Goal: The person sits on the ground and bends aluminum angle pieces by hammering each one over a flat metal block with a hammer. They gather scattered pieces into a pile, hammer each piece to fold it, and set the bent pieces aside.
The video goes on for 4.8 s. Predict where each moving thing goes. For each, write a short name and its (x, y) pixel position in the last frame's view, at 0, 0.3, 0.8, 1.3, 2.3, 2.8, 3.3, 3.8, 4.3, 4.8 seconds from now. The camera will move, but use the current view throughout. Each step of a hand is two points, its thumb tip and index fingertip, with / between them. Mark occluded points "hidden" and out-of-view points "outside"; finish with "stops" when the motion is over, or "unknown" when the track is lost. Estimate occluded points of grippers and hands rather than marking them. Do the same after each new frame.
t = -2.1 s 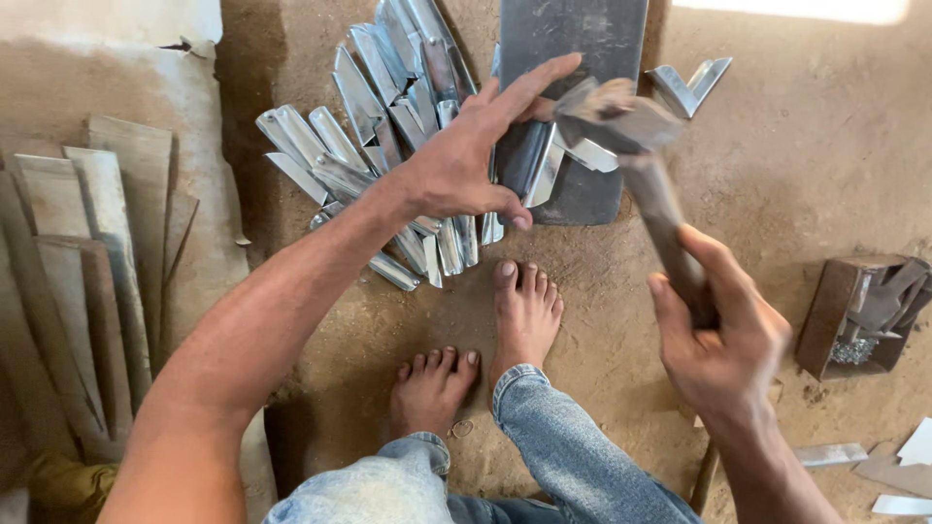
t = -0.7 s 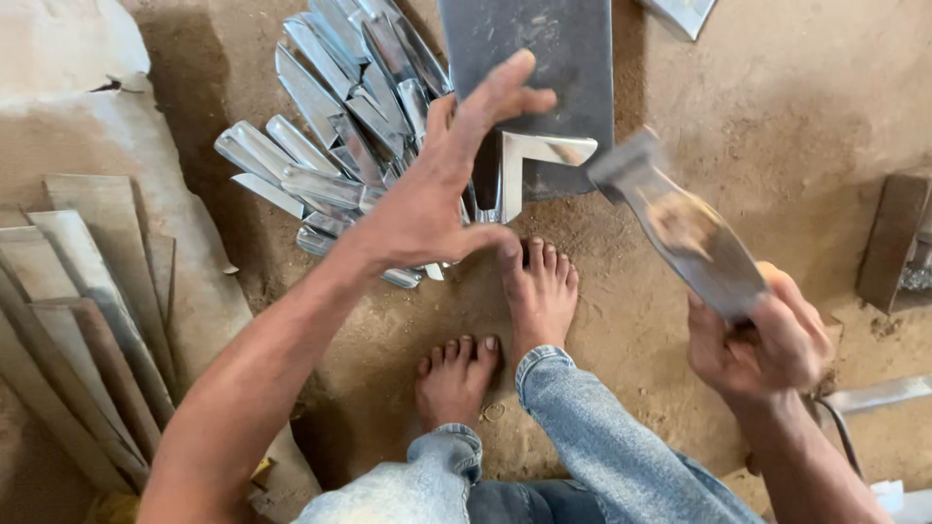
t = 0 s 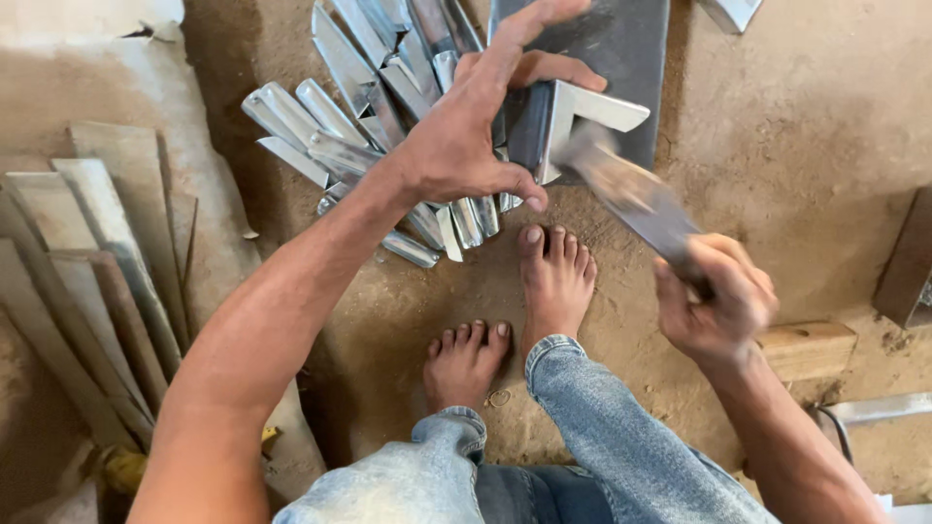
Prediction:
wooden-handled metal hammer: (644, 211) (695, 146) (673, 151) (662, 182) (603, 201) (615, 249) (573, 233) (671, 271) (601, 260) (635, 217)
shiny aluminum angle piece: (561, 105) (558, 108) (555, 121) (515, 184) (509, 156) (504, 190) (517, 162) (439, 165) (697, 49) (697, 49)
shiny aluminum angle piece: (349, 162) (349, 162) (349, 162) (349, 162) (349, 162) (349, 162) (349, 162) (349, 162) (390, 174) (568, 254)
left hand: (545, 228)/(555, 16) (550, 224)/(556, 9) (550, 218)/outside (551, 239)/(529, 183) (533, 192)/(496, 108) (559, 214)/(521, 121) (534, 210)/(512, 98) (484, 158)/(441, 77) (344, 178)/(365, 86) (552, 265)/(565, 190)
right hand: (675, 259)/(707, 245) (708, 255)/(742, 196) (683, 240)/(722, 173) (690, 292)/(723, 230) (654, 283)/(657, 239) (668, 325)/(691, 291) (641, 301)/(628, 268) (683, 317)/(703, 288) (622, 318)/(632, 282) (556, 293)/(585, 228)

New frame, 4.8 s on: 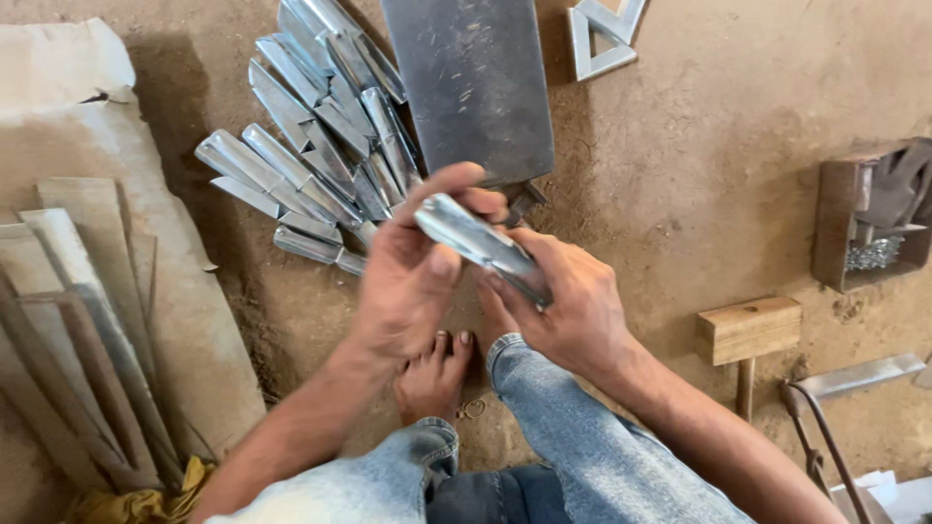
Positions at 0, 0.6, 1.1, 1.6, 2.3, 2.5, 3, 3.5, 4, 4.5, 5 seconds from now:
wooden-handled metal hammer: (524, 204) (533, 234) (537, 251) (592, 277) (523, 246) (521, 217) (649, 162) (648, 198) (650, 181) (595, 165) (558, 146)
shiny aluminum angle piece: (478, 245) (508, 263) (459, 264) (438, 184) (428, 162) (430, 164) (424, 65) (452, 188) (423, 173) (444, 132) (439, 128)
left hand: (456, 252)/(466, 189) (528, 334)/(528, 214) (486, 296)/(434, 201) (457, 209)/(400, 91) (452, 204)/(418, 107) (459, 204)/(420, 103) (486, 127)/(456, 4) (499, 241)/(490, 139) (480, 245)/(455, 119) (485, 216)/(458, 55) (477, 216)/(447, 30)
right hand: (485, 286)/(501, 224) (514, 294)/(510, 271) (552, 305)/(560, 261) (628, 337)/(646, 305) (584, 299)/(589, 266) (588, 295)/(593, 259) (647, 293)/(709, 235) (717, 318)/(734, 256) (707, 298)/(728, 238) (642, 261)/(662, 216) (608, 237)/(618, 192)

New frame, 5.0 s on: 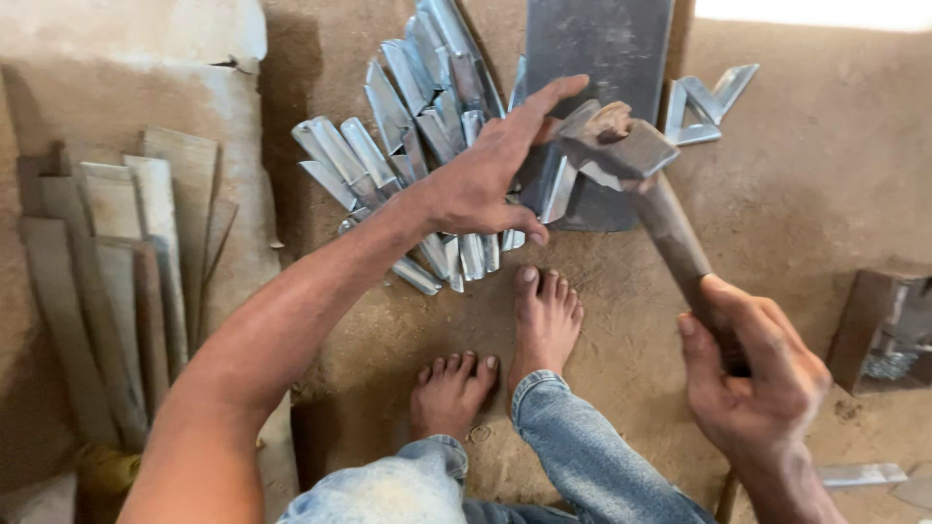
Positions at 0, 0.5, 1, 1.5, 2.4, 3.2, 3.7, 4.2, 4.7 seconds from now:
wooden-handled metal hammer: (660, 211) (639, 250) (695, 278) (687, 277) (673, 207) (572, 278) (661, 255) (589, 321) (576, 268)
shiny aluminum angle piece: (561, 172) (563, 166) (596, 161) (576, 160) (567, 171) (524, 202) (509, 236) (512, 210) (514, 199)
left hand: (550, 253)/(574, 79) (541, 256)/(577, 94) (605, 154)/(561, 91) (550, 253)/(556, 92) (551, 253)/(571, 93) (521, 233)/(508, 159) (522, 264)/(507, 195) (545, 258)/(533, 206) (538, 241)/(505, 156)
right hand: (679, 303)/(701, 265) (660, 323)/(678, 307) (706, 348)/(739, 341) (683, 318)/(706, 315) (685, 315)/(719, 268) (638, 356)/(646, 321) (680, 341)/(707, 300) (648, 375)/(670, 353) (631, 345)/(634, 312)

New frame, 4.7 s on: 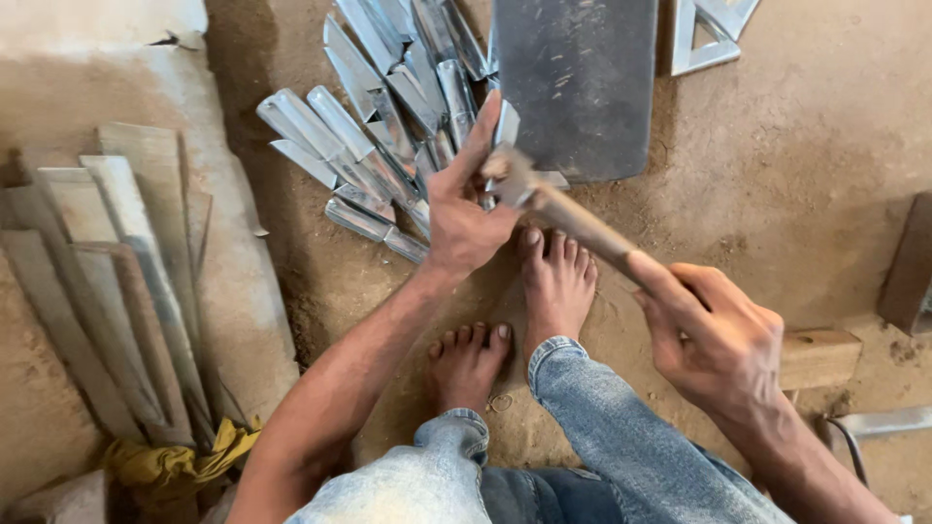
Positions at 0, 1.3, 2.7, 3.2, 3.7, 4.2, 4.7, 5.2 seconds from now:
wooden-handled metal hammer: (580, 223) (608, 246) (608, 246) (608, 246) (608, 246) (608, 246) (607, 256) (598, 246)
shiny aluminum angle piece: (382, 231) (389, 238) (575, 289) (539, 255) (531, 246) (563, 280) (533, 213) (519, 160)
left hand: (538, 197)/(491, 106) (358, 237)/(357, 217) (581, 338)/(578, 237) (497, 187)/(535, 190) (551, 211)/(562, 208) (554, 334)/(576, 223) (541, 240)/(496, 145) (530, 198)/(501, 78)
right hand: (647, 302)/(648, 265) (635, 305)/(633, 275) (549, 297)/(567, 255) (548, 302)/(571, 258) (549, 297)/(567, 253) (564, 314)/(540, 312) (620, 308)/(647, 279) (654, 327)/(678, 291)

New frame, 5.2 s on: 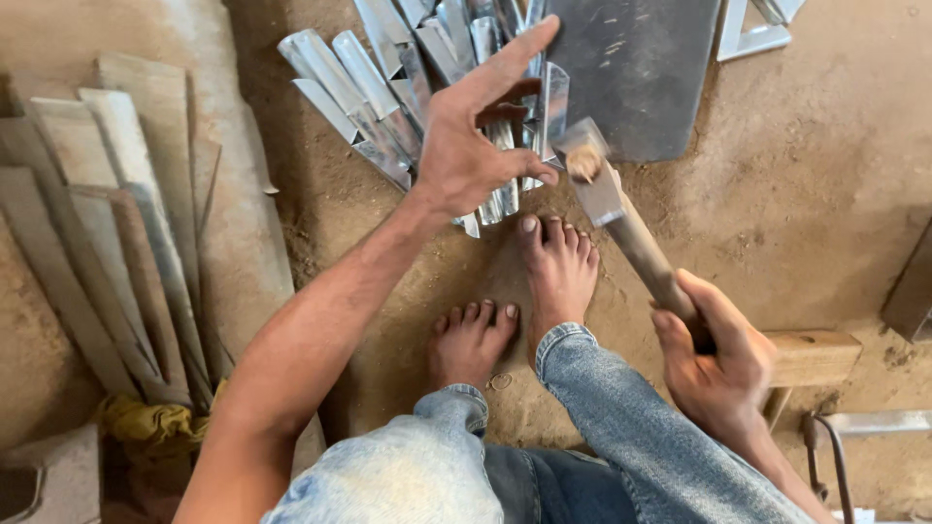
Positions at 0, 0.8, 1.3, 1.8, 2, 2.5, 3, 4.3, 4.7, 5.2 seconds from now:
wooden-handled metal hammer: (626, 229) (605, 220) (610, 220) (710, 192) (794, 210) (812, 204) (826, 188) (698, 172) (792, 218) (692, 170)
shiny aluminum angle piece: (552, 131) (556, 122) (554, 115) (550, 150) (626, 14) (623, 124) (591, 76) (605, 63) (612, 48) (595, 72)
left hand: (556, 173)/(544, 38) (554, 171)/(557, 46) (554, 171)/(557, 47) (561, 182)/(552, 37) (632, 98)/outside (646, 202)/(653, 55) (587, 202)/(591, 29) (578, 168)/outside (642, 160)/outside (578, 197)/outside
right hand: (669, 316)/(699, 282) (651, 293)/(672, 254) (661, 288)/(676, 252) (710, 292)/(751, 248) (729, 311)/(806, 269) (811, 348)/(867, 281) (837, 324)/(899, 257) (735, 251)/(759, 241) (765, 272)/(803, 261) (693, 246)/(731, 224)

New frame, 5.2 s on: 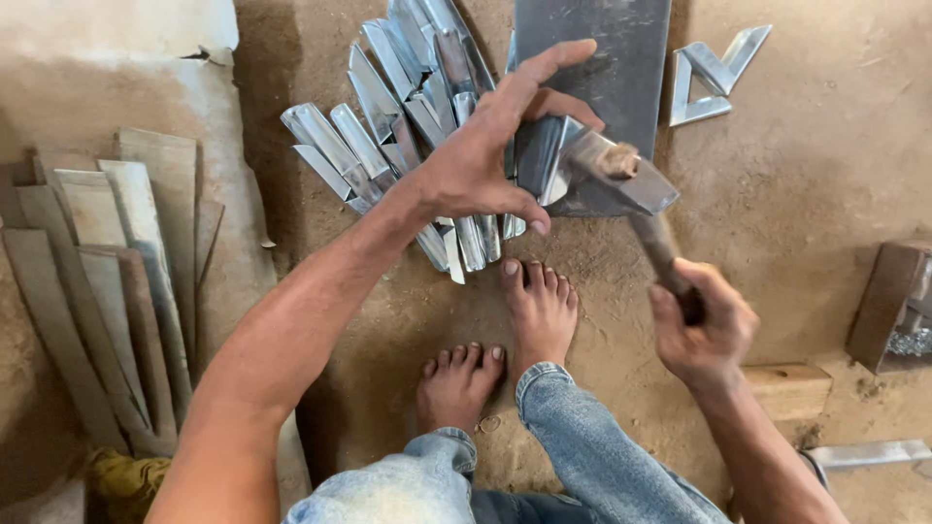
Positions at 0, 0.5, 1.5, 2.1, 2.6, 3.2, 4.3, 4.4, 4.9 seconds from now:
wooden-handled metal hammer: (648, 223) (654, 163) (621, 263) (577, 272) (666, 252) (598, 260) (610, 286) stops
shiny aluminum angle piece: (558, 143) (571, 145) (519, 224) (525, 185) (494, 223) (514, 187) (711, 49) stops
shiny aluminum angle piece: (332, 162) (332, 162) (332, 162) (332, 162) (332, 162) (332, 162) (335, 170) (339, 170) (419, 176)
left hand: (549, 247)/(567, 49) (552, 247)/(568, 34) (543, 243)/(517, 185) (526, 225)/(505, 144) (508, 257)/(497, 195) (533, 227)/(523, 148) (328, 201)/(340, 179) (331, 199)/(340, 172) (387, 222)/(364, 188)
right hand: (659, 288)/(688, 268) (683, 285)/(723, 228) (659, 351)/(684, 315) (635, 328)/(641, 297) (686, 331)/(708, 294) (642, 325)/(647, 295) (617, 334)/(617, 315) (615, 325)/(616, 307) (575, 325)/(578, 288)

